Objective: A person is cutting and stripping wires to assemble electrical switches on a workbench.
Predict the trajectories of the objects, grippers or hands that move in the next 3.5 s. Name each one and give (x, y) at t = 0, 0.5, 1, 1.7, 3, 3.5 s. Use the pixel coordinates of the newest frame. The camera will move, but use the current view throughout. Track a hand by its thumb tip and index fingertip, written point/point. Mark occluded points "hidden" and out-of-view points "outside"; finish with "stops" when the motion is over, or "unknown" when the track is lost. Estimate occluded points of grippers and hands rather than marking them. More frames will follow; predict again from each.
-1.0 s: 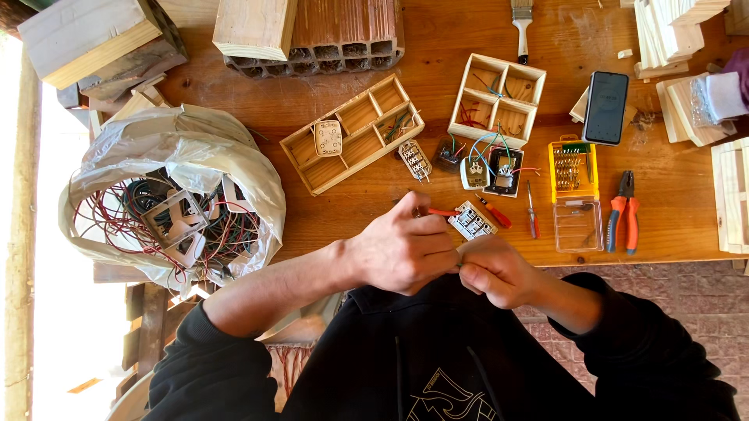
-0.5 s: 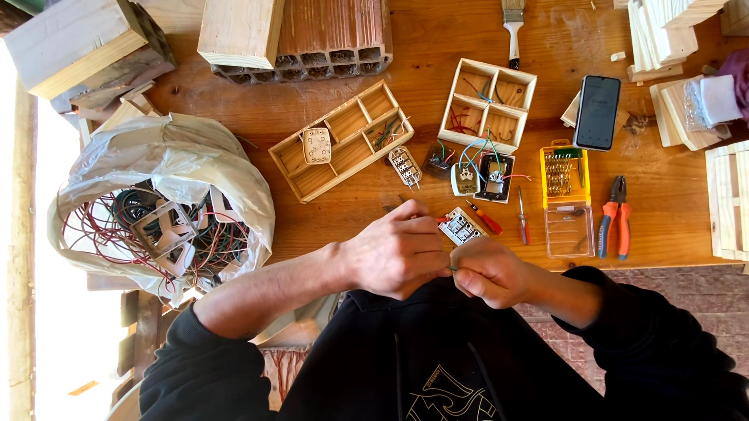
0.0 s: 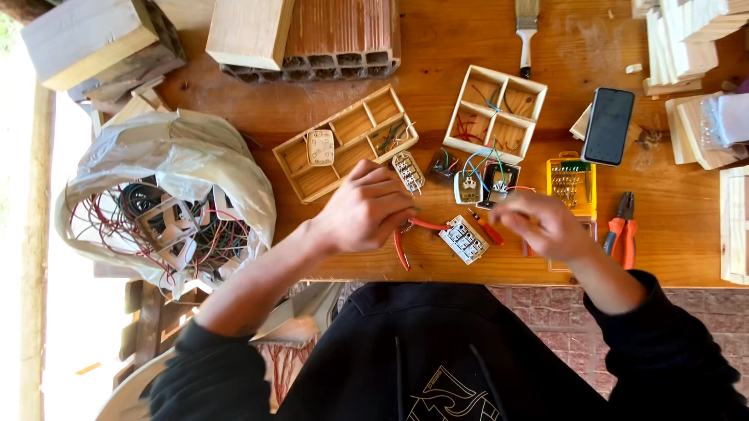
red-handled wire cutters: (405, 226) (420, 209) (423, 198) (423, 218) (422, 247) (430, 245)
short green wire piece: (490, 213) (497, 115) (491, 104) stops
short brownish wire piece: hidden hidden (480, 114) (458, 193) (464, 222) (473, 226)
left hand: (417, 214)/(408, 209) (457, 215)/(452, 219) (457, 191)/(456, 198) (453, 194)/(454, 204) (459, 228)/(454, 229) (469, 228)/(466, 225)
right hand: (509, 218)/(497, 231) (497, 127)/(497, 132) (488, 117)/(482, 112) (463, 194)/(462, 192) (468, 225)/(469, 228) (475, 227)/(477, 227)

